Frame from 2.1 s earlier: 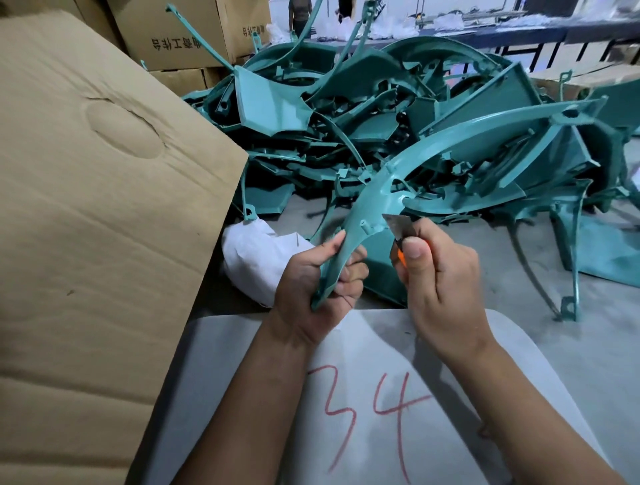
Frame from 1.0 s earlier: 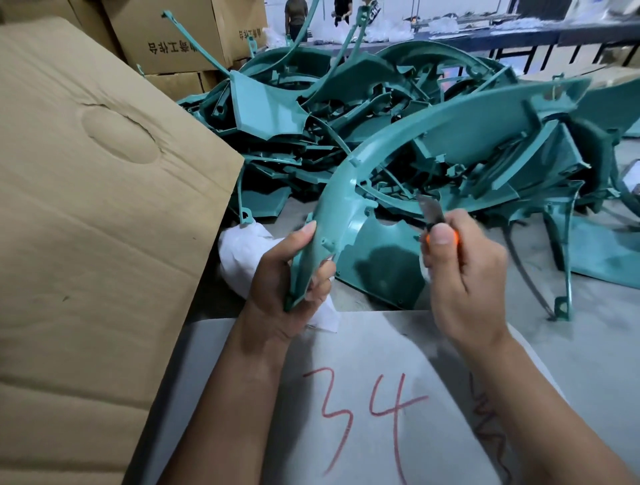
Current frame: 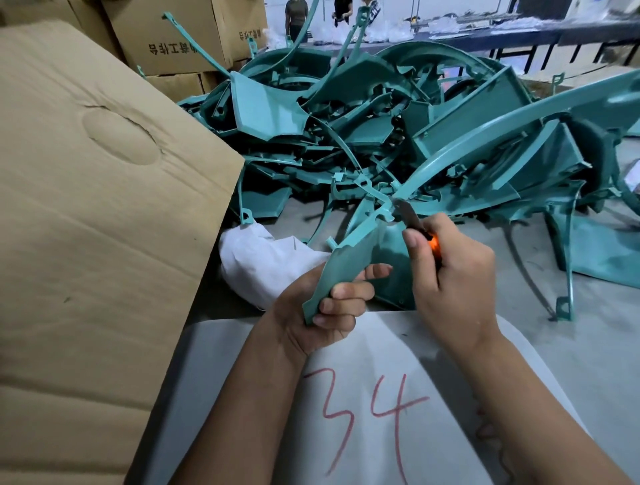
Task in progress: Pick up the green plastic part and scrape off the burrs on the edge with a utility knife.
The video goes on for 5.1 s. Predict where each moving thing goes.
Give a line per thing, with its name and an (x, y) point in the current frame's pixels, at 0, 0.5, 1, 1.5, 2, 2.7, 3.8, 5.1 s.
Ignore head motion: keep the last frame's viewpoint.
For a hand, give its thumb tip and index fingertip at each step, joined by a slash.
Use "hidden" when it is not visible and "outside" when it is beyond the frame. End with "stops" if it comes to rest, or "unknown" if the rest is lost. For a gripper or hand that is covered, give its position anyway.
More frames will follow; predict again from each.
green plastic part: (358, 248) (361, 242) (399, 253) (394, 217) (344, 212) (341, 213) (334, 219) (363, 216)
orange utility knife: (432, 243) (485, 231) (471, 253) (467, 267) (441, 249) (436, 232) (420, 243) (390, 267)
left hand: (374, 275)/(397, 276) (359, 269)/(382, 273) (370, 261)/(380, 274) (374, 268)/(376, 227) (328, 222)/(331, 214) (329, 222)/(326, 204) (319, 226)/(324, 211) (333, 247)/(346, 244)
right hand: (412, 225)/(415, 245) (476, 206)/(467, 224) (433, 211)/(432, 202) (463, 198)/(468, 236) (432, 225)/(429, 235) (424, 228)/(423, 239) (410, 238)/(411, 235) (372, 261)/(388, 275)

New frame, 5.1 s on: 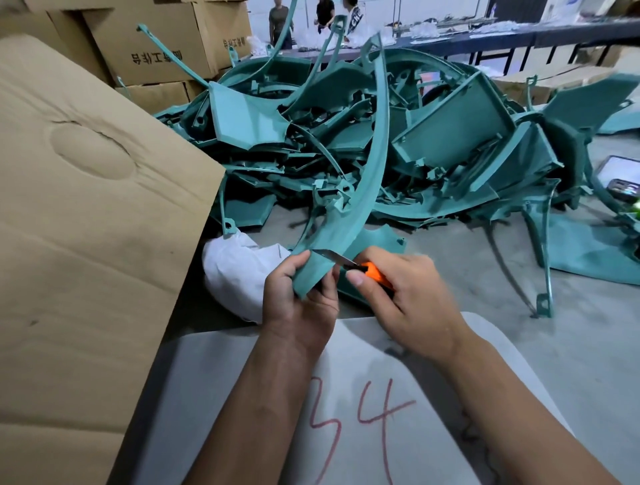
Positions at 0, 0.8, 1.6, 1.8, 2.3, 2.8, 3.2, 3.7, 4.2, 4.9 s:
green plastic part: (345, 222) (367, 249) (372, 264) (355, 235) (337, 207) (354, 229) (354, 252) (299, 245) (298, 265) (324, 225)
orange utility knife: (372, 272) (482, 234) (452, 271) (461, 257) (386, 255) (396, 252) (478, 218) (472, 222) (470, 225) (403, 245)
left hand: (317, 254)/(329, 251) (336, 261)/(341, 251) (356, 276)/(359, 257) (340, 252)/(347, 242) (309, 237)/(321, 211) (341, 245)/(354, 240) (338, 266)/(348, 252) (281, 234)/(272, 224) (281, 252)/(278, 234) (285, 225)/(303, 214)
right hand: (353, 267)/(371, 280) (472, 199)/(455, 223) (464, 201)/(450, 218) (478, 199)/(461, 223) (372, 247)/(370, 262) (380, 244)/(392, 262) (465, 206)/(463, 238) (464, 207)/(454, 236) (460, 214)/(467, 248) (370, 248)/(383, 248)

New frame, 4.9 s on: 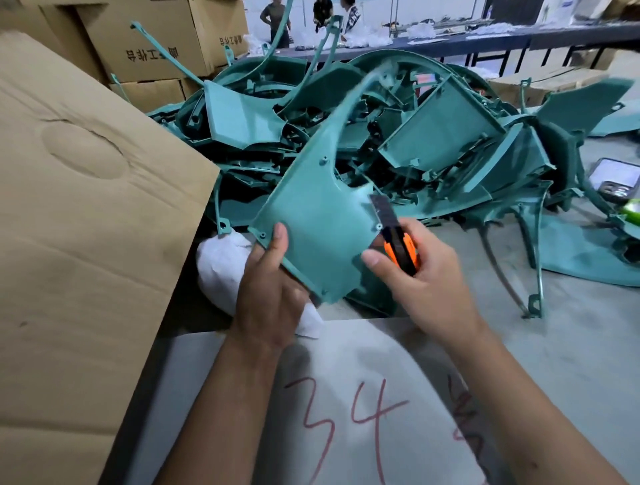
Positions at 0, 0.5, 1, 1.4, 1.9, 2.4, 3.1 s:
green plastic part: (320, 225) (348, 244) (347, 216) (324, 201) (343, 226) (321, 244) (327, 272)
orange utility knife: (398, 246) (422, 243) (402, 271) (394, 278) (442, 241) (424, 255) (415, 263)
left hand: (282, 225)/(300, 214) (339, 265)/(343, 253) (314, 219)/(321, 210) (287, 207)/(293, 198) (305, 228)/(315, 212) (283, 229)/(292, 225) (296, 238)/(315, 235)
right hand: (366, 248)/(378, 249) (388, 244)/(396, 246) (380, 254)/(415, 286) (368, 265)/(406, 296) (423, 218)/(447, 271) (404, 233)/(423, 277) (388, 248)/(424, 285)

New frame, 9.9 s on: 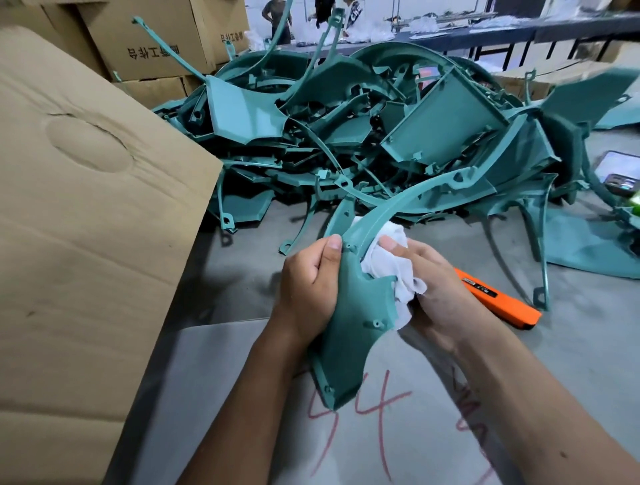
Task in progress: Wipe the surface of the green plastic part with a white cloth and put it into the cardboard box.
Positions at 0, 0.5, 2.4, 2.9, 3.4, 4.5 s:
green plastic part: (358, 295) (354, 285) (344, 251) (337, 254) (306, 235) (341, 268)
white cloth: (390, 265) (397, 278) hidden hidden (368, 270) (411, 241)
left hand: (334, 235)/(330, 271) (334, 228)/(326, 262) (306, 216)/(309, 237) (301, 217)/(296, 230) (250, 216)/(260, 236) (274, 218)/(294, 246)
right hand: (378, 242)/(360, 247) (363, 259)/(367, 256) unknown

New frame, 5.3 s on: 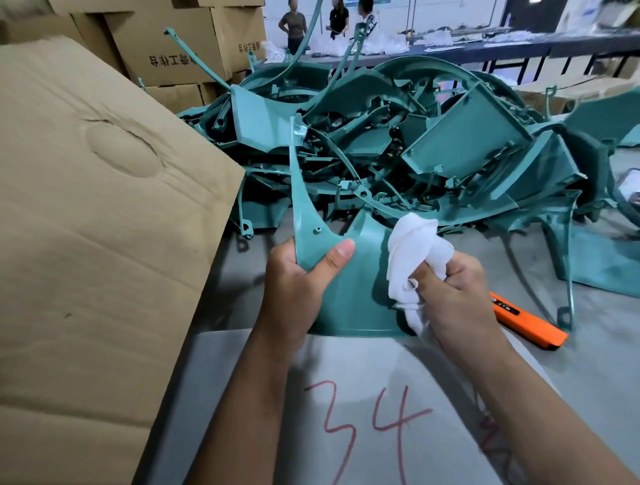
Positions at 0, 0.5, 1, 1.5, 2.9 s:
green plastic part: (355, 280) (361, 242) (416, 248) (417, 342) (383, 259)
white cloth: (414, 262) (458, 264) (471, 249) (429, 269) (456, 259)
left hand: (348, 242)/(349, 240) (323, 218)/(327, 217) (397, 300)/(414, 258) (378, 269)/(403, 258) (315, 256)/(342, 249)
right hand: (400, 251)/(407, 279) (445, 253)/(452, 264) (455, 264)/(436, 253) (408, 274)/(414, 287) (425, 245)/(449, 261)

